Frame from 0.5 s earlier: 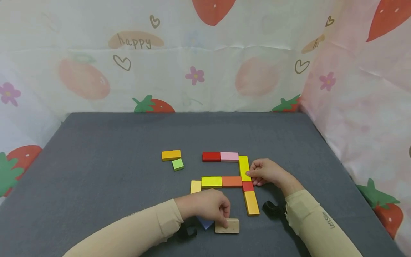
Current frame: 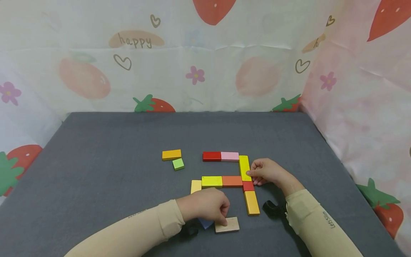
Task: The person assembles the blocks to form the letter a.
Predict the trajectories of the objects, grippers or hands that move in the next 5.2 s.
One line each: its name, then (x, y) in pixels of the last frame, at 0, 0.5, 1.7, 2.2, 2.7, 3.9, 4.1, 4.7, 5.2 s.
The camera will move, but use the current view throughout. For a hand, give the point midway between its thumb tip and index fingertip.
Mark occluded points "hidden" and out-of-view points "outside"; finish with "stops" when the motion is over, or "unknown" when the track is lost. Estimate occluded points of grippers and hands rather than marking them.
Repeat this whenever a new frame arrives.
small green square block: (179, 164) (179, 164) (179, 164) (179, 164) (179, 165) (225, 187) (232, 195) (247, 215) (246, 220)
left hand: (221, 215) (220, 216) (180, 159) (175, 158) (178, 164) (221, 181) (228, 189) (241, 205) (241, 209)

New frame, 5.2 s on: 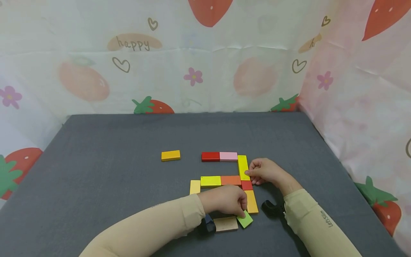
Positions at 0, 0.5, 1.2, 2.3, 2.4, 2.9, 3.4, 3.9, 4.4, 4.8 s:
orange-yellow rectangular block: (171, 156) (171, 156) (171, 156) (171, 156) (171, 156) (171, 156) (173, 156) (196, 158) (243, 193) (262, 210)
left hand: (239, 208) (238, 209) (234, 203) (173, 149) (172, 149) (173, 153) (174, 155) (195, 156) (237, 187) (254, 202)

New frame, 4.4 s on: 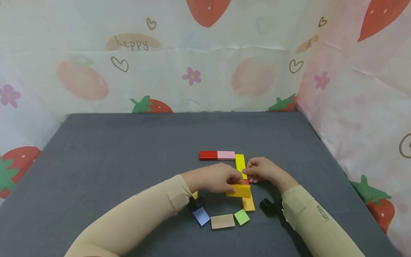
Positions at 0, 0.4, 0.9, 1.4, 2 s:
orange-yellow rectangular block: (239, 191) (258, 207) (262, 220) (264, 224) (264, 224)
left hand: (234, 185) (251, 201) (256, 209) (257, 214) (254, 214)

